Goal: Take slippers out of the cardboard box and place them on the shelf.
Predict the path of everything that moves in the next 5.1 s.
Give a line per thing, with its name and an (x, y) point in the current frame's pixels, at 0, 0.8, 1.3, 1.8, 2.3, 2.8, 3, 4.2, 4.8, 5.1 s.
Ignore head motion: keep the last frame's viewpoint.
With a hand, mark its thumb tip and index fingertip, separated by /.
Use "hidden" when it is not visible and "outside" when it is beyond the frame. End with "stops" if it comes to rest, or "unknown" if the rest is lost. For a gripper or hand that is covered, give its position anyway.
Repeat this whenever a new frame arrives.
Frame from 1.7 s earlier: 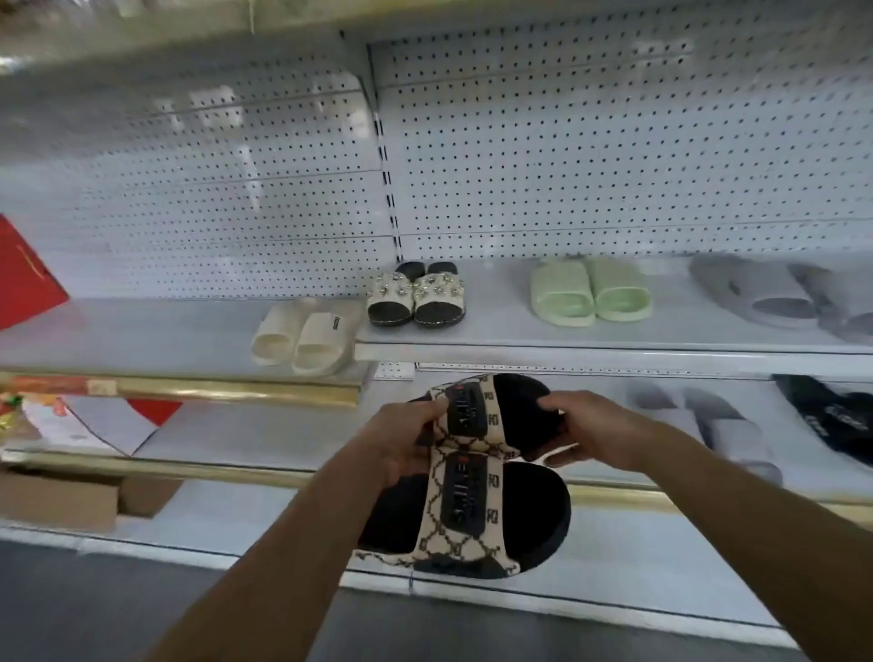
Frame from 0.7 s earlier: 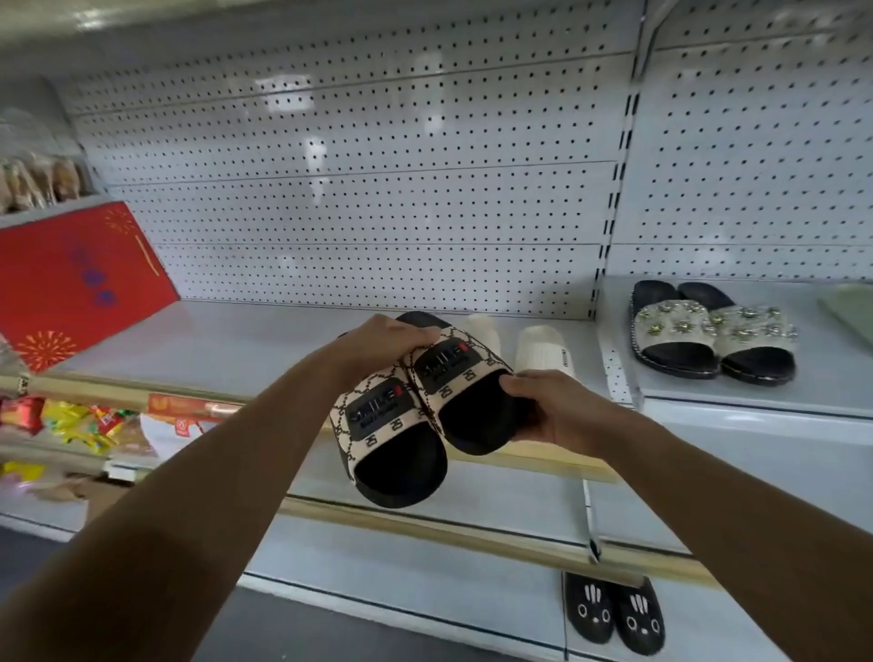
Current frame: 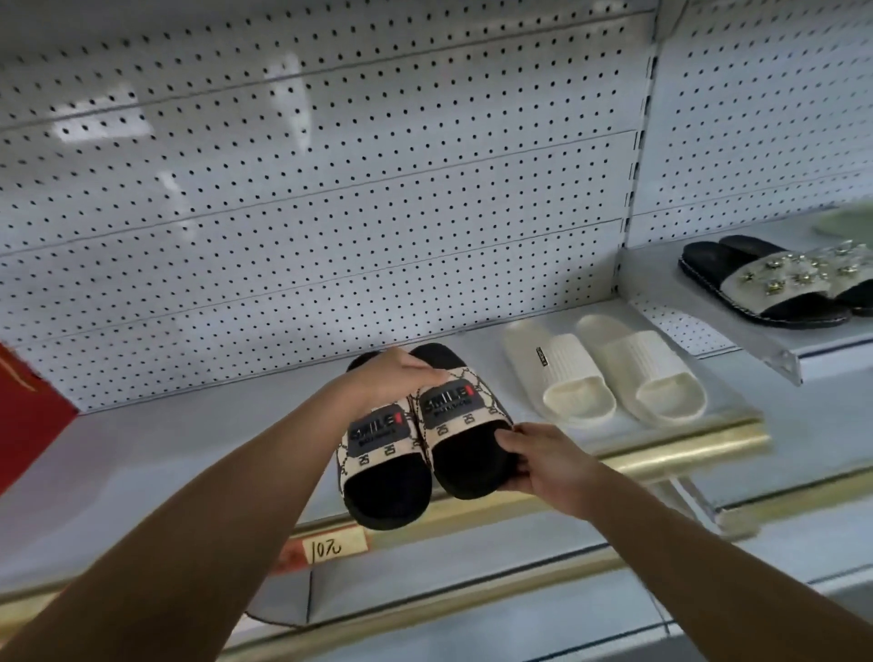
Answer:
black slipper with beige patterned strap: (382, 444) (341, 442) (345, 434) (355, 412) hidden hidden hidden hidden hidden hidden
black slipper with beige patterned strap: (458, 416) (409, 407) (404, 399) (425, 378) hidden hidden hidden hidden hidden hidden
left hand: (453, 372)/(447, 375) (361, 397)/(385, 368) (376, 395)/(394, 370) (533, 334)/(537, 328) outside outside outside outside outside outside
right hand: (494, 438)/(484, 442) (453, 433)/(451, 425) (445, 435)/(450, 404) (601, 392)/(591, 378) outside outside outside outside outside outside

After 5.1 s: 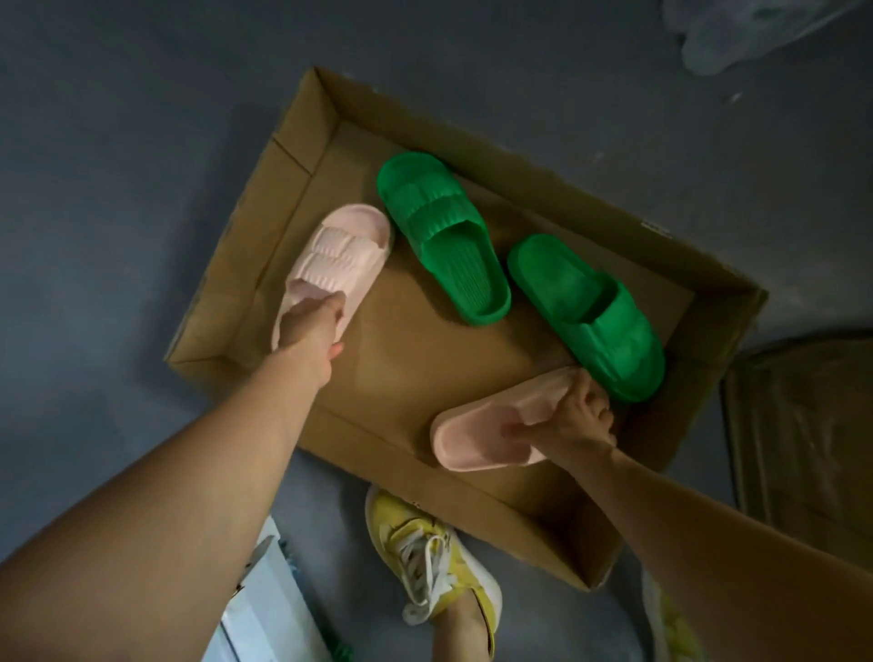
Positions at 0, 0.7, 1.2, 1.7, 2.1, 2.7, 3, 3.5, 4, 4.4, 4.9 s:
pink slipper: (333, 273) (350, 286) (428, 282) hidden hidden hidden hidden hidden hidden hidden hidden
pink slipper: (511, 423) (493, 405) (733, 389) hidden hidden hidden hidden hidden hidden hidden hidden
left hand: (341, 293)/(332, 291) (360, 307)/(358, 316) (535, 406)/(504, 394) unknown
right hand: (497, 429)/(590, 373) (478, 401)/(553, 318) (686, 484)/(839, 46) unknown

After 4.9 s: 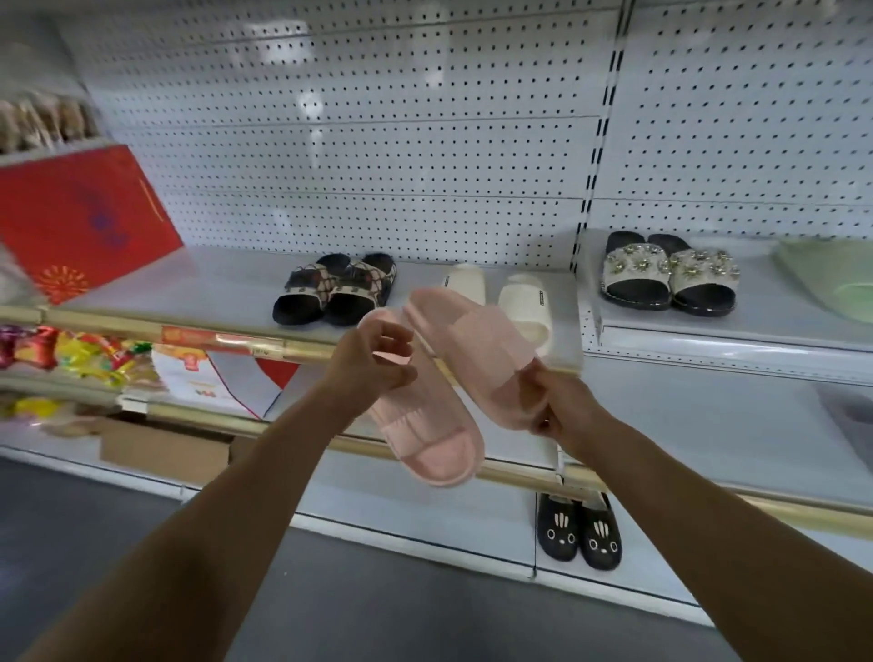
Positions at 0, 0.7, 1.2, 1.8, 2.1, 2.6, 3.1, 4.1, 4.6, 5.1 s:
pink slipper: (477, 355) (337, 265) (274, 255) (222, 262) (217, 271) (220, 263) (220, 263) hidden hidden hidden
pink slipper: (420, 407) (269, 282) (176, 256) (136, 259) (136, 267) (139, 270) (136, 256) hidden hidden hidden
left hand: (413, 377)/(408, 346) (281, 258)/(280, 245) (212, 241)/(218, 232) (179, 255)/(191, 252) (184, 262)/(200, 259) (190, 264)/(199, 258) (240, 231)/(245, 225) (774, 411)/(778, 417) outside outside
right hand: (522, 360)/(514, 375) (365, 278)/(360, 289) (278, 266)/(293, 275) (221, 284)/(229, 290) (222, 287)/(229, 293) (217, 288)/(227, 288) (271, 288)/(270, 284) outside outside outside

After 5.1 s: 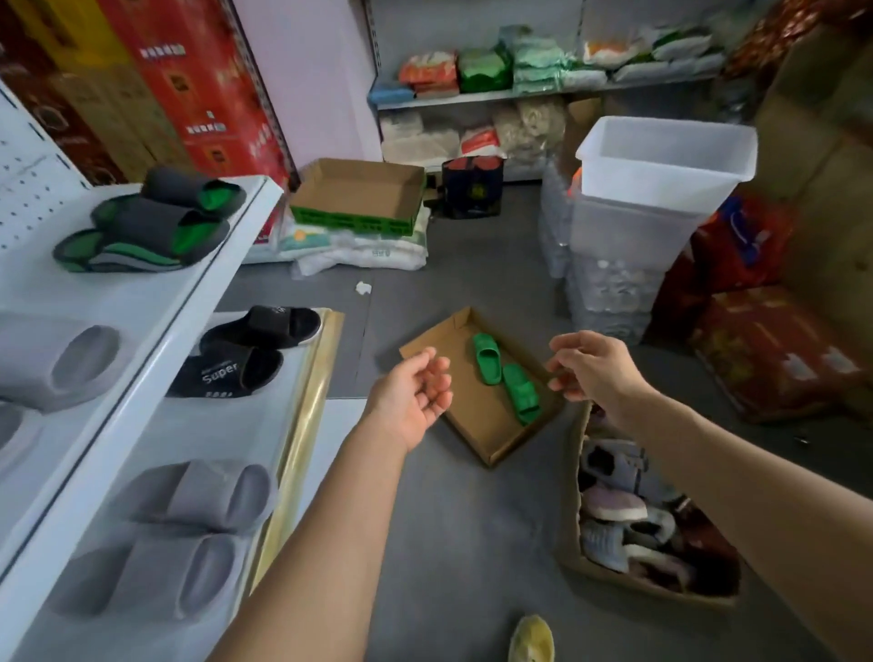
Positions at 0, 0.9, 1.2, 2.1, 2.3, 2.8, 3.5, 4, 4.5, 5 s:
bright green slipper: (487, 358) (487, 358) (487, 358) (487, 358) (487, 358) (487, 358) (488, 347) (473, 298) (464, 245) (439, 191)
bright green slipper: (521, 392) (521, 392) (521, 392) (501, 367) (483, 360) (456, 362) (447, 360) (445, 301) (433, 251) (411, 203)
left hand: (432, 355)/(441, 354) (462, 273)/(466, 275) (479, 323)/(482, 323) (466, 360)/(465, 367) (473, 355)/(468, 363) (455, 373)/(454, 368) (446, 370)/(445, 366) (443, 313)/(443, 306) (442, 259)/(440, 258) (433, 209)/(424, 212)
right hand: (564, 356)/(549, 346) (522, 301)/(516, 300) (523, 349)/(517, 354) (501, 366)/(503, 365) (488, 354)/(491, 362) (478, 354)/(477, 358) (493, 368)/(496, 371) (482, 318)/(484, 315) (478, 264)/(477, 257) (469, 205)/(463, 193)

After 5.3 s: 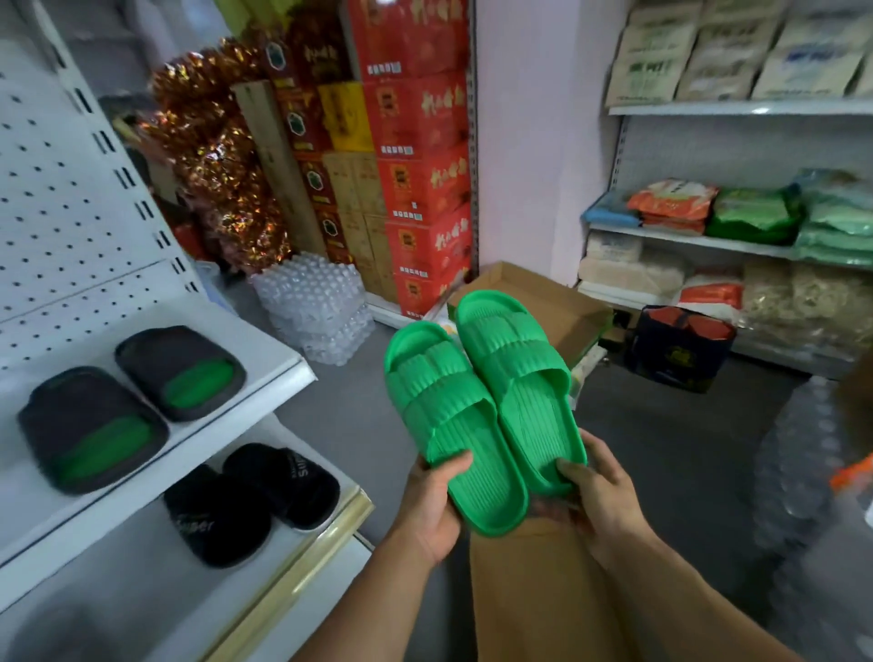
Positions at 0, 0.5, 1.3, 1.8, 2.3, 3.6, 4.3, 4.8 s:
bright green slipper: (521, 389) (369, 373) outside hidden hidden hidden hidden hidden
bright green slipper: (454, 424) (284, 442) outside hidden hidden hidden hidden hidden
left hand: (484, 462)/(476, 433) (322, 481)/(309, 449) outside unknown
right hand: (556, 469)/(555, 432) (414, 468)/(414, 414) outside unknown

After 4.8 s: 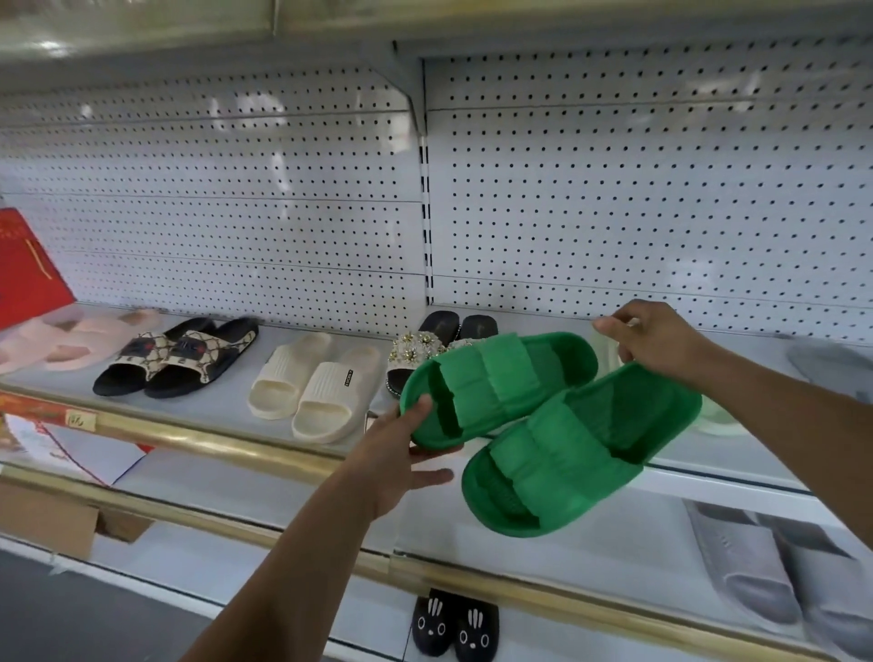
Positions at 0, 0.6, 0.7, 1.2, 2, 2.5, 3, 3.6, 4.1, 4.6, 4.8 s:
bright green slipper: (498, 385) (502, 362) (514, 358) (516, 328) (522, 282) (509, 283) (568, 302) (571, 341) (588, 363) (608, 382) (608, 382)
bright green slipper: (580, 448) (593, 420) (601, 417) (615, 365) (600, 303) (587, 266) (651, 285) (656, 310) (692, 344) (698, 389) (709, 381)
pale green slipper: (610, 355) (610, 355) (610, 355) (610, 355) (610, 355) (630, 378) (743, 396) (758, 382) stops
pale green slipper: (719, 412) (719, 412) (719, 412) (719, 412) (719, 412) (699, 381) (824, 408) stops
left hand: (430, 400)/(437, 401) (451, 373)/(456, 367) (460, 374)/(466, 368) (473, 344)/(470, 341) (503, 307)/(500, 305) (501, 299)/(494, 294) (558, 322)/(553, 315) (563, 354)/(570, 346) (561, 394)/(583, 412) (607, 419)/(626, 487) (720, 398)/(712, 426)
right hand: (592, 315)/(607, 332) (617, 292)/(627, 312) (623, 286)/(633, 311) (671, 221)/(658, 264) (639, 266)/(630, 278) (605, 368)/(616, 344) (700, 370)/(715, 342) (634, 350)/(655, 308) (667, 353)/(679, 348) (685, 392)/(697, 395) (733, 385)/(728, 370)

